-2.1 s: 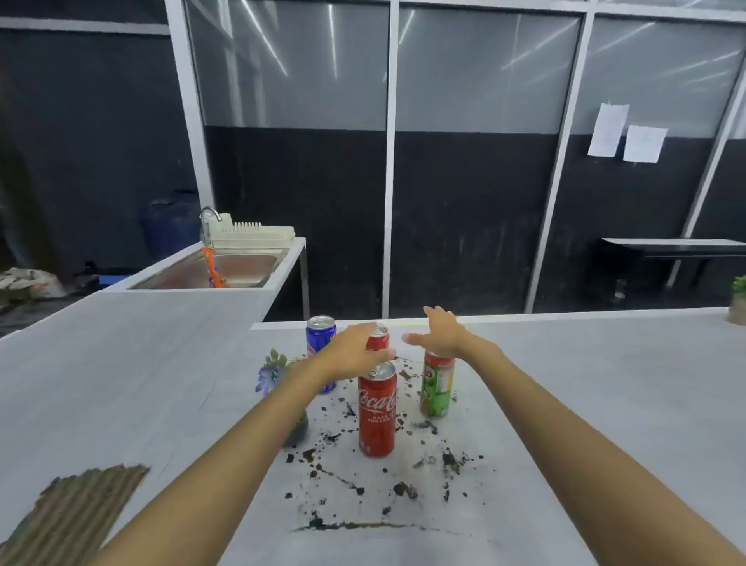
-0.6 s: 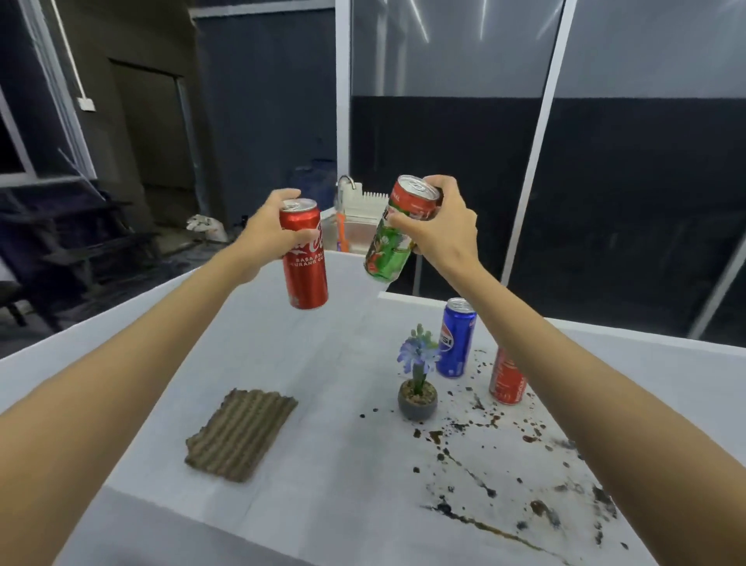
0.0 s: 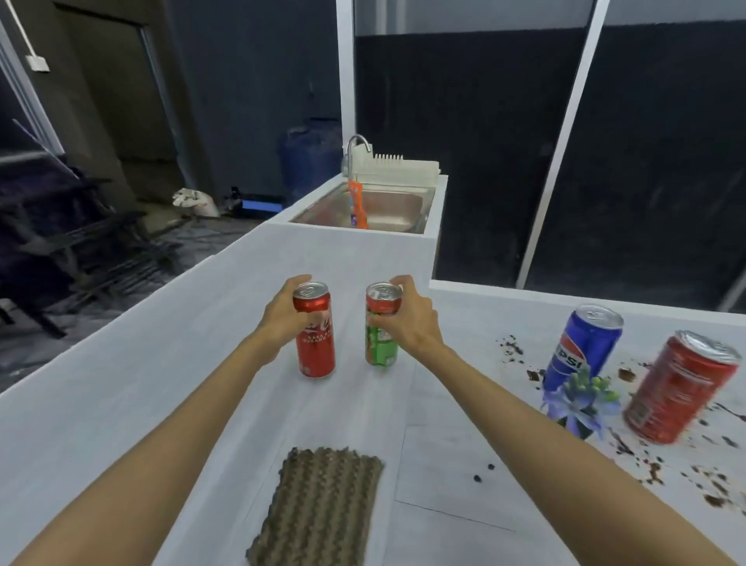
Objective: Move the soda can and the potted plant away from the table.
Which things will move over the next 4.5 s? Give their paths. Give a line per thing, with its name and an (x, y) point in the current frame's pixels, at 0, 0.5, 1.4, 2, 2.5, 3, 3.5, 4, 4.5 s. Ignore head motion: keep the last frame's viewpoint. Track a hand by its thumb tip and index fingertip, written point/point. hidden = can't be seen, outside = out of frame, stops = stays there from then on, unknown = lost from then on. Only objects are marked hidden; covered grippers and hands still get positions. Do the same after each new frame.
blue Pepsi can: (580, 351) (580, 351) (581, 356) (501, 297) (316, 360) (316, 372) stops
red Coca-Cola can: (680, 387) (680, 387) (685, 387) (608, 265) (389, 337) (378, 371) stops
small potted plant with blue flowers: (579, 418) (579, 418) (579, 418) (579, 418) (579, 418) (579, 418) (579, 418) (579, 418) (501, 401)
left hand: (327, 314)/(310, 277) (387, 261)/(374, 231) (618, 345)/(613, 311) (532, 275)/(533, 240) (333, 341)/(338, 304) (330, 360)/(332, 312) (390, 404)/(394, 369) (415, 527)/(389, 465) (343, 533)/(319, 472)
right hand: (368, 315)/(390, 285) (406, 317)/(419, 275) (674, 376)/(677, 339) (598, 254)/(591, 215) (376, 324)/(381, 287) (365, 370)/(375, 319) (487, 513)/(478, 471) (552, 483)/(588, 419) (471, 448)/(488, 403)

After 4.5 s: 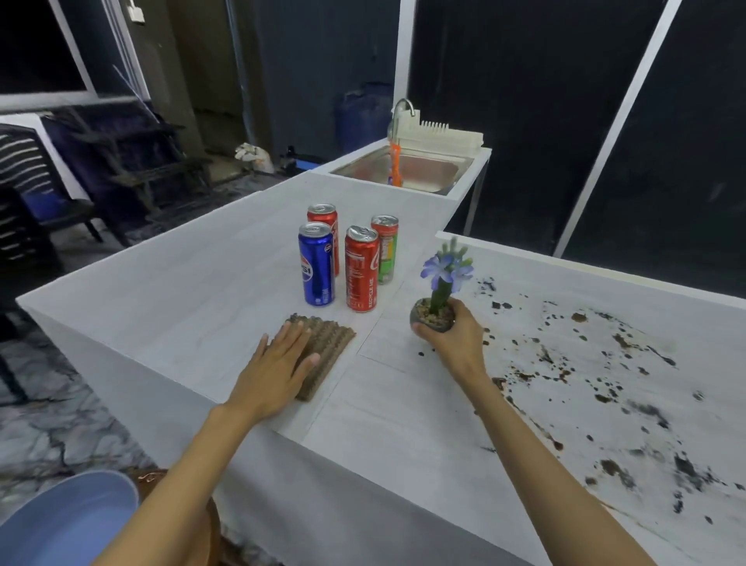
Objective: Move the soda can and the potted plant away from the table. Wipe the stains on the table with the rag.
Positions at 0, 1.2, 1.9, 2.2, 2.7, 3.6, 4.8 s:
small potted plant with blue flowers: (439, 292) (373, 297) stops
brown woven rag: (312, 352) (307, 352) (444, 439) (521, 480) (707, 542) (736, 503) (575, 446)
left hand: (314, 353)/(306, 323) (257, 346)/(264, 321) (383, 401)/(390, 360) (454, 420)/(457, 376) (470, 402)/(474, 364) (480, 400)/(470, 364) (484, 401)/(467, 371)
right hand: (413, 322)/(435, 299) (268, 342)/(288, 317) (414, 439)/(412, 394) (525, 494)/(490, 447) (711, 520)/outside (738, 477)/outside (589, 432)/(571, 406)

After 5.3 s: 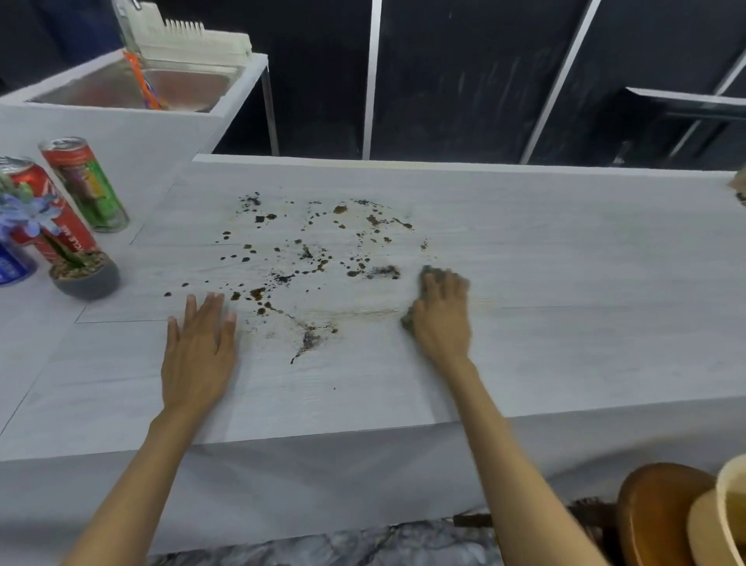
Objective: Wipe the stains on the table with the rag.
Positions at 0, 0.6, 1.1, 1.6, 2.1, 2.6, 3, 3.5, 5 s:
brown woven rag: (428, 303) (480, 263) (365, 280) (430, 250) (392, 257) (345, 273) (417, 223) (386, 237) (410, 213)
left hand: (229, 313)/(218, 291) (223, 311)/(202, 291) (215, 307)/(192, 289) stops
right hand: (421, 298)/(432, 272) (483, 239)/(476, 232) (363, 289)/(354, 250) (429, 242)/(438, 220) (389, 237)/(374, 224) (330, 287)/(339, 243) (411, 193)/(396, 197) (380, 240)/(378, 218) (405, 193)/(397, 191)

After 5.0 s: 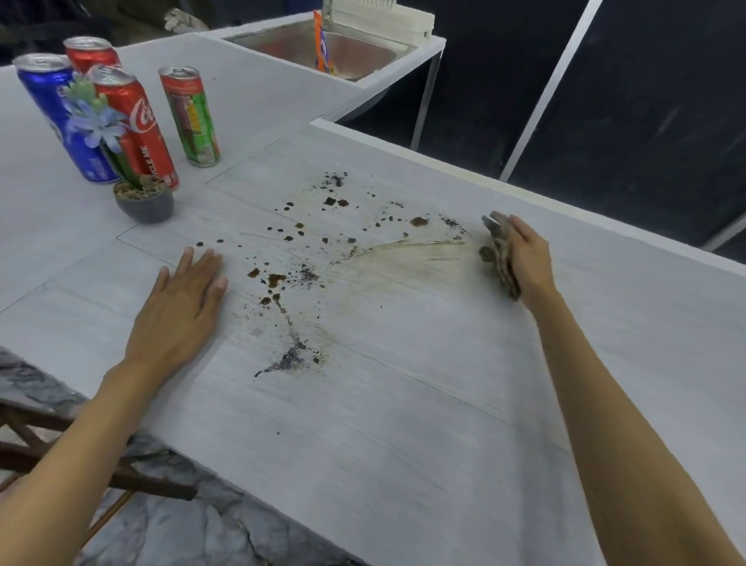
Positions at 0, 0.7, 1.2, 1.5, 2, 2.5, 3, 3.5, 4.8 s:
brown woven rag: (501, 258) (367, 283) (463, 231) (347, 261) (465, 230) (345, 267) (376, 184) (335, 252) (403, 242)
left hand: (222, 277)/(218, 250) (220, 278)/(207, 244) (221, 277)/(207, 242) (223, 277)/(207, 243) (221, 276)/(207, 242) (220, 274)/(207, 238) (209, 271)/(188, 239) (213, 272)/(194, 241) (213, 270)/(200, 243)
right hand: (505, 232)/(498, 225) (367, 269)/(343, 244) (462, 206)/(459, 211) (336, 250)/(329, 221) (472, 210)/(472, 209) (341, 253)/(318, 235) (366, 157)/(364, 177) (333, 244)/(307, 233) (403, 218)/(388, 208)

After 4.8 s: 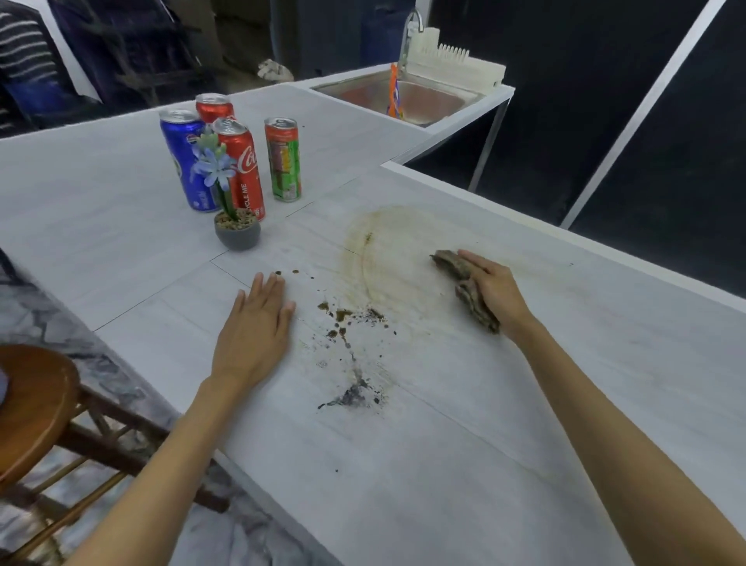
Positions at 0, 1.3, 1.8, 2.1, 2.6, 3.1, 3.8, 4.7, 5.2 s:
brown woven rag: (467, 288) (368, 305) (368, 254) (319, 289) (469, 301) (342, 330) (353, 330) (529, 350) (477, 358)
left hand: (288, 300)/(279, 273) (263, 288)/(260, 263) (261, 285)/(258, 261) (257, 286)/(252, 259) (269, 291)/(272, 263) (280, 300)/(291, 274) (298, 298)/(302, 275) (299, 301)/(305, 281) (303, 302)/(307, 281)
right hand: (470, 264)/(455, 253) (367, 294)/(345, 283) (354, 239)/(354, 222) (319, 285)/(290, 267) (473, 293)/(449, 264) (347, 314)/(329, 296) (361, 316)/(357, 288) (507, 344)/(511, 312) (463, 355)/(460, 318)

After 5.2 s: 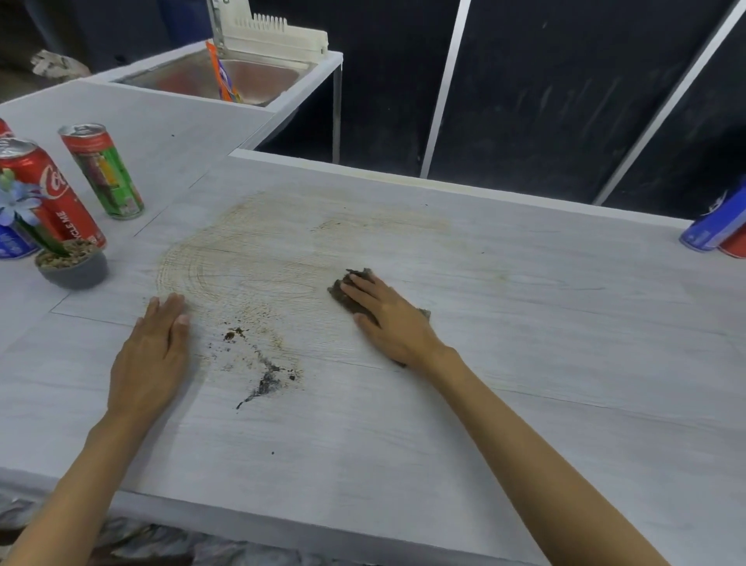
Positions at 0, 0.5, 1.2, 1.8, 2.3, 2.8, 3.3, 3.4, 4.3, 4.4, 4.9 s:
brown woven rag: (368, 307) (350, 288) (447, 247) (399, 222) (295, 269) (252, 300) (238, 298) (227, 330) (236, 348) (233, 330) (272, 387)
left hand: (183, 316)/(181, 294) (194, 319)/(185, 295) (189, 314)/(180, 292) (187, 312)/(179, 291) (184, 311)/(175, 289) (182, 310)/(174, 289) (166, 324)/(174, 295) (169, 326)/(180, 296) (163, 326)/(178, 296) (162, 326)/(178, 296) (170, 327)/(185, 295)
right hand: (356, 309)/(345, 279) (335, 287)/(328, 260) (435, 236)/(439, 223) (390, 207)/(386, 203) (292, 268)/(268, 249) (243, 300)/(214, 286) (235, 297)/(211, 285) (223, 328)/(195, 324) (223, 325)/(238, 298) (240, 309)/(243, 286) (259, 367)/(275, 331)

